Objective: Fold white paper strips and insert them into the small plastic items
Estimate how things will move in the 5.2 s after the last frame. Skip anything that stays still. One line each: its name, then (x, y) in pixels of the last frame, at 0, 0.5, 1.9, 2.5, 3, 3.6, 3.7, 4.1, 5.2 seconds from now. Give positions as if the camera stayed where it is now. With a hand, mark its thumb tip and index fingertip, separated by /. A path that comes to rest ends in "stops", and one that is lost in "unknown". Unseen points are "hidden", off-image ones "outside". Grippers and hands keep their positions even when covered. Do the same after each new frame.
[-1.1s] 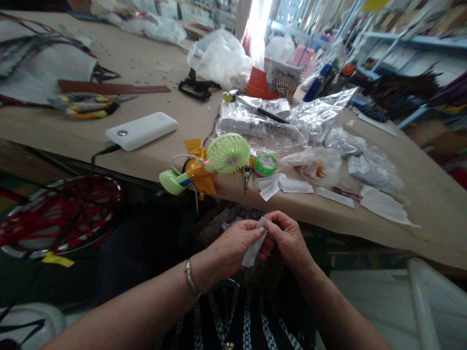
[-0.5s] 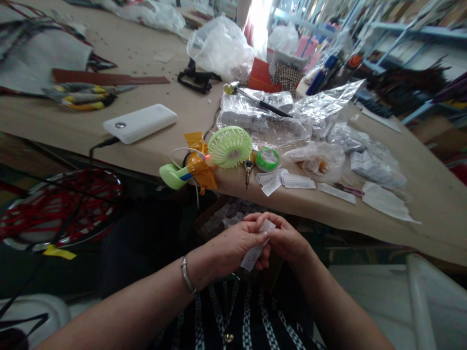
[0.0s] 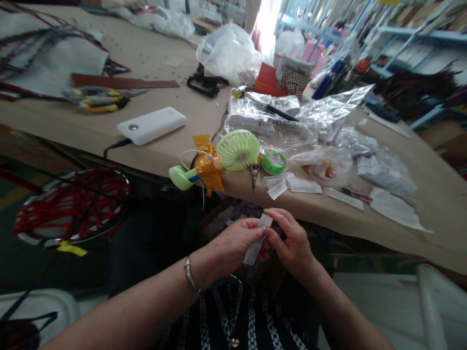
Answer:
white paper label strips: (258, 240) (251, 235) (252, 198) (252, 198) hidden hidden hidden hidden hidden
white paper label strips: hidden hidden hidden hidden hidden hidden hidden (284, 186) (272, 228)
left hand: (273, 232)/(273, 238) (264, 221)/(263, 234) (249, 195)/(253, 203) (249, 195)/(252, 204) (244, 212)/(249, 211) (273, 216)/(275, 224) (274, 217)/(276, 225) (279, 208)/(283, 218) (283, 215)/(286, 218)
right hand: (269, 231)/(265, 213) (265, 218)/(263, 218) (256, 196)/(255, 200) (255, 196)/(254, 200) (274, 196)/(274, 184) (279, 195)/(276, 196) (279, 195)/(277, 195) (286, 199)/(281, 196) (299, 216)/(293, 214)

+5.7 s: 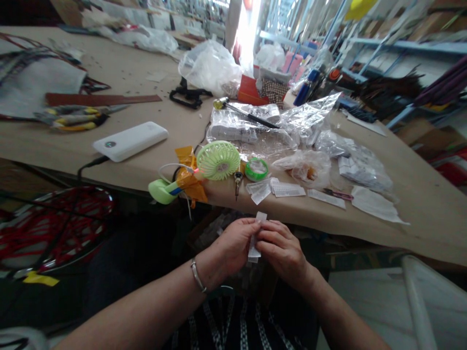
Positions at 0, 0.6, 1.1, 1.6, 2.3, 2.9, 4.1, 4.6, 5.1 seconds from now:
white paper label strips: (256, 237) (254, 241) (252, 242) (243, 240) (244, 243) (247, 249) (237, 241) (234, 223) (234, 215)
left hand: (269, 226)/(269, 225) (263, 225)/(267, 228) (261, 225)/(265, 229) (257, 227)/(258, 226) (256, 228)/(259, 229) (260, 233)/(261, 242) (250, 224)/(249, 235) (242, 221)/(242, 232) (237, 216)/(240, 227)
right hand: (262, 247)/(256, 249) (315, 211)/(320, 197) (324, 215)/(321, 211) (250, 247)/(241, 248) (251, 254)/(243, 251) (256, 240)/(248, 226) (249, 226)/(248, 212) (241, 216)/(240, 217) (238, 212)/(239, 216)

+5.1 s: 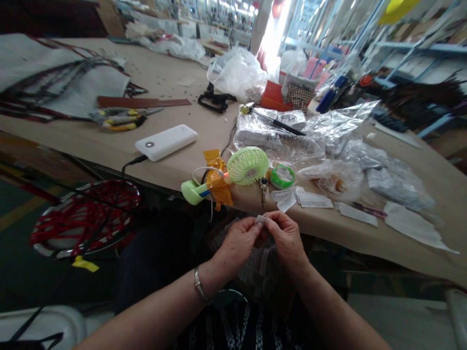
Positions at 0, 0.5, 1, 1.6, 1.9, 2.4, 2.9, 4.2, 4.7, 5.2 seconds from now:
white paper label strips: hidden hidden hidden hidden hidden hidden (281, 235) (281, 246) stops
left hand: (264, 223)/(267, 235) (260, 213)/(263, 220) (259, 210)/(262, 219) (259, 209)/(262, 219) (257, 221)/(262, 229) (260, 232)/(264, 236) (295, 227)/(293, 229) (297, 239)/(297, 240) (285, 234)/(287, 237) (285, 234)/(291, 239)
right hand: (266, 219)/(265, 223) (266, 212)/(266, 215) (267, 210)/(266, 214) (267, 210)/(266, 212) (274, 225)/(272, 220) (290, 211)/(285, 208) (288, 249)/(279, 244) (283, 263)/(277, 266) (343, 227)/(351, 212) (344, 236)/(340, 232)

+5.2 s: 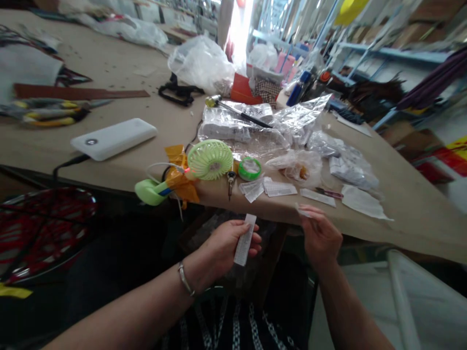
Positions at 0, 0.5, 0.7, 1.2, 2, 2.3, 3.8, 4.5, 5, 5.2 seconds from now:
white paper label strips: (245, 239) (236, 239) (237, 240) (241, 246) (240, 247) (238, 247) (227, 215) (228, 210) stops
left hand: (252, 225)/(257, 230) (246, 228)/(248, 227) (246, 225)/(249, 227) (252, 229)/(254, 236) (253, 232)/(252, 241) (253, 236)/(254, 240) (230, 217)/(233, 227) (224, 208)/(229, 216) stops
right hand: (303, 220)/(299, 217) (242, 249)/(235, 250) (243, 249)/(235, 249) (252, 233)/(248, 218) (247, 232)/(242, 217) (248, 235)/(244, 216) (232, 215)/(232, 216) (232, 208)/(231, 210) stops

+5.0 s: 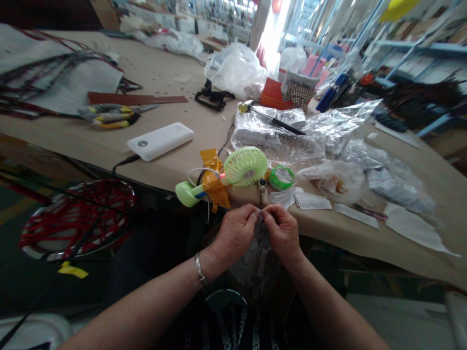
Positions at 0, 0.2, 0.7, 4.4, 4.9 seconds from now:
white paper label strips: (260, 216) (260, 216) (259, 231) hidden hidden
left hand: (257, 213)/(260, 223) (257, 212)/(259, 222) (256, 224)/(259, 235) unknown
right hand: (265, 213)/(263, 215) (264, 213)/(263, 215) (264, 227)/(263, 229) (269, 289)/(266, 286) (304, 277)/(299, 275)

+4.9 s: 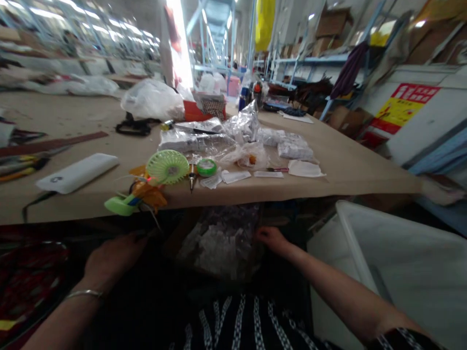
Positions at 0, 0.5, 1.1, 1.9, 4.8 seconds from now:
right hand: (257, 241)/(256, 242) (248, 283)/(249, 278) (235, 250)/(244, 256) (252, 244)/(252, 246) unknown

